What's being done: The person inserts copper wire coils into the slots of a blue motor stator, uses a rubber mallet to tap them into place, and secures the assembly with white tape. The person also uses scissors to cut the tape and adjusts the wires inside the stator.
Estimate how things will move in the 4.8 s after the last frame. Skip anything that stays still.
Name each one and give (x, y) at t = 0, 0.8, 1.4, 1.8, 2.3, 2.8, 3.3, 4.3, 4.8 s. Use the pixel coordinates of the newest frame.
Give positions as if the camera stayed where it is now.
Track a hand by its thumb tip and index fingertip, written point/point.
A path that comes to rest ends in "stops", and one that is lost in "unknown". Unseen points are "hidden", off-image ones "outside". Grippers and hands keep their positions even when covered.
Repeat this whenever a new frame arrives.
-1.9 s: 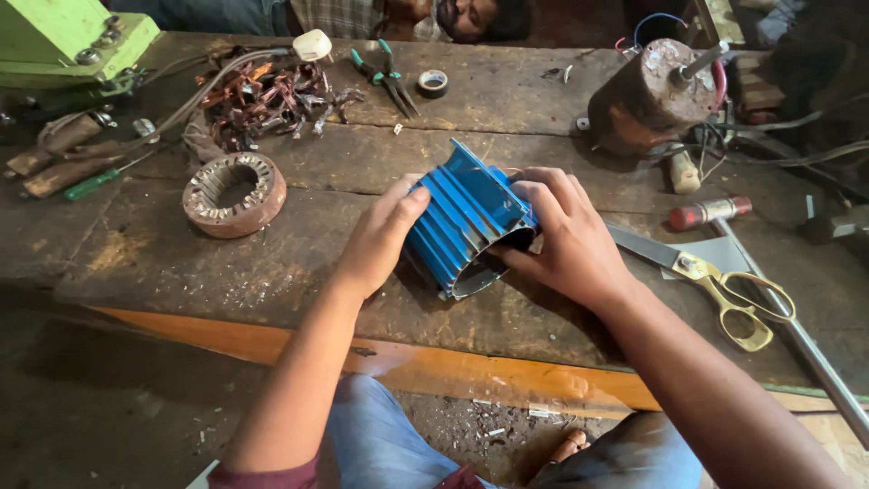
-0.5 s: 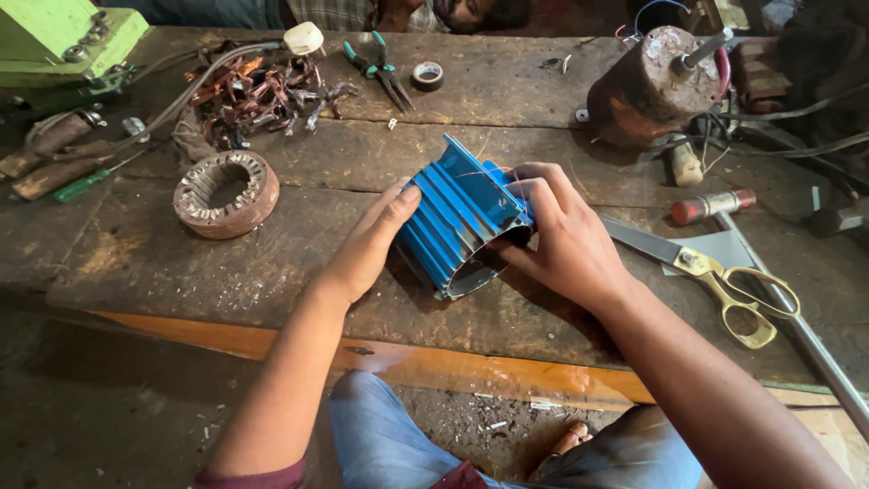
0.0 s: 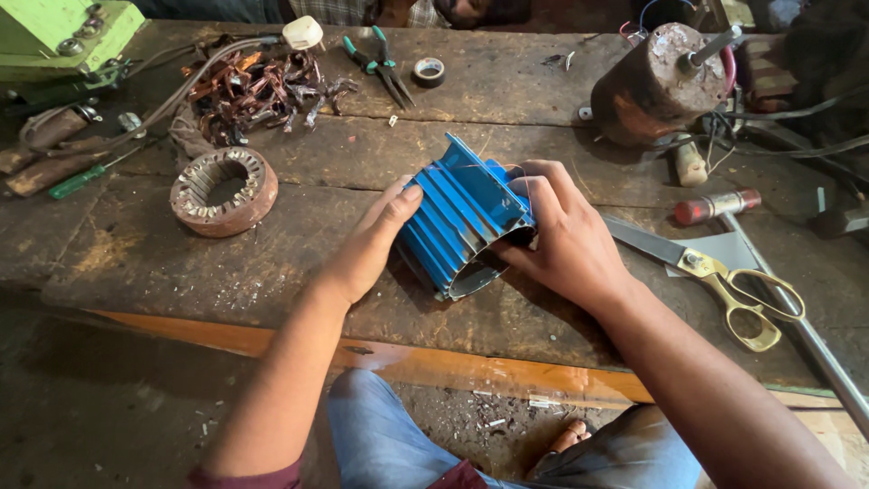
blue motor stator housing: (464, 220) (464, 223) (483, 228) (482, 227) (478, 227) (472, 227) (465, 225) (469, 226) (485, 282)
left hand: (407, 194)/(420, 179) (408, 183)/(407, 149) (458, 205)/(453, 168) (453, 207)/(453, 165) (454, 191)/(458, 146) (447, 200)/(447, 147) (444, 198)/(445, 147) (472, 275)/(447, 188) (447, 266)/(479, 221)
right hand: (498, 248)/(514, 183) (519, 252)/(516, 178) (521, 239)/(522, 176) (516, 246)/(523, 175) (515, 249)/(522, 176) (515, 257)/(522, 171) (514, 256)/(517, 172) (532, 242)/(542, 226) (629, 179)/(569, 158)

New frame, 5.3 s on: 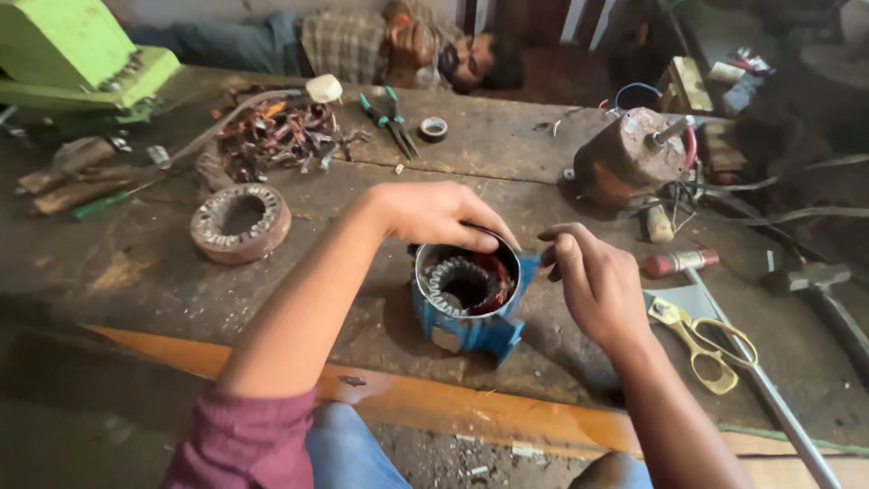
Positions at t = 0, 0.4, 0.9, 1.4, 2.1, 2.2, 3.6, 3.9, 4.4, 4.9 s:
blue motor stator housing: (468, 296) (490, 187) (481, 147) (500, 160) (507, 181) (506, 175) (523, 205) (525, 196) (509, 194) (509, 198)
left hand: (491, 254)/(512, 251) (500, 174)/(501, 121) (474, 207)/(471, 172) (486, 211)/(485, 197) (503, 231)/(492, 213) (497, 233)/(490, 212) (507, 262)/(512, 238) (518, 276)/(523, 221) (513, 292)/(519, 230) (471, 297)/(492, 232)
right hand: (563, 241)/(550, 238) (572, 231)/(548, 215) (543, 225)/(554, 219) (575, 248)/(598, 269) (551, 239)/(527, 185) (550, 238)/(530, 186) (584, 280)/(547, 204) (591, 275)/(555, 200) (557, 265)/(535, 203) (527, 274)/(522, 222)

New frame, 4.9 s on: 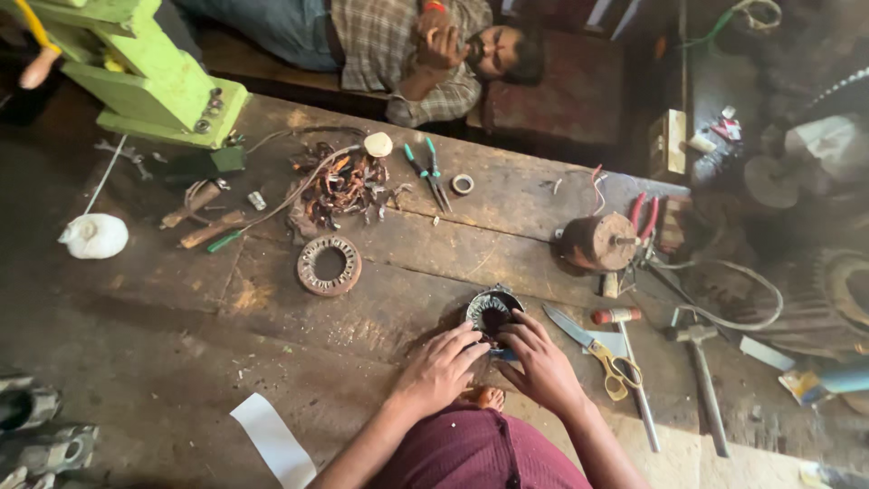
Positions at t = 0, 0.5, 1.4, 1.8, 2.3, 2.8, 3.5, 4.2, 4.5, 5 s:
left hand: (470, 369)/(484, 341) (462, 357)/(469, 334) (469, 327)/(457, 293) (462, 357)/(458, 360) (407, 323)/(405, 327) (556, 383)/(554, 362) (531, 347)/(528, 345) (487, 373)/(482, 349) (480, 396)/(471, 392) (497, 389)/(490, 389)
right hand: (497, 362)/(499, 334) (505, 355)/(517, 322) (529, 320)/(543, 303) (508, 335)/(497, 316) (533, 352)/(534, 341) (591, 385)/(592, 391) (564, 353)/(543, 341) (541, 374)/(520, 349) (535, 378)/(540, 364) (508, 383)/(489, 361)

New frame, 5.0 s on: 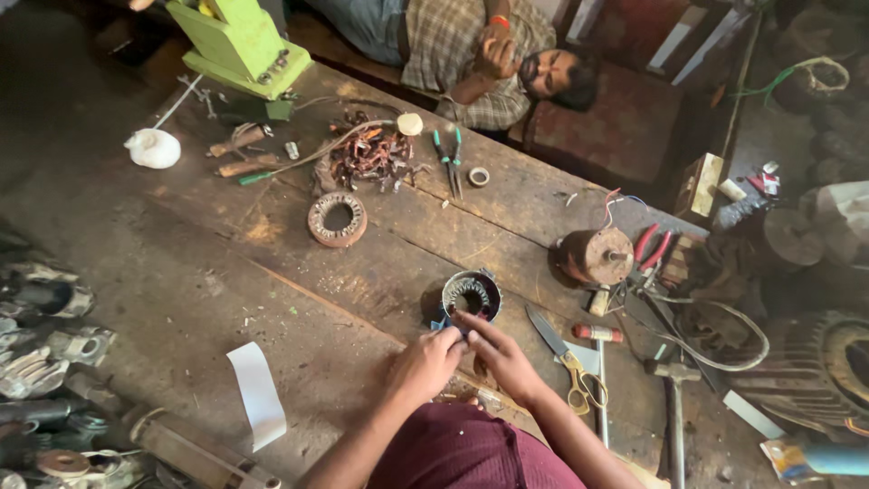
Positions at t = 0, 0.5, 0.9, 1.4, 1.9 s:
left hand: (460, 340)/(454, 341) (397, 337)/(391, 339) (416, 329)/(414, 326) (416, 294)/(415, 290) (461, 280)/(470, 258)
right hand: (473, 339)/(460, 319) (556, 358)/(551, 346) (528, 355)/(531, 351) (528, 333)/(532, 332) (477, 293)/(497, 257)

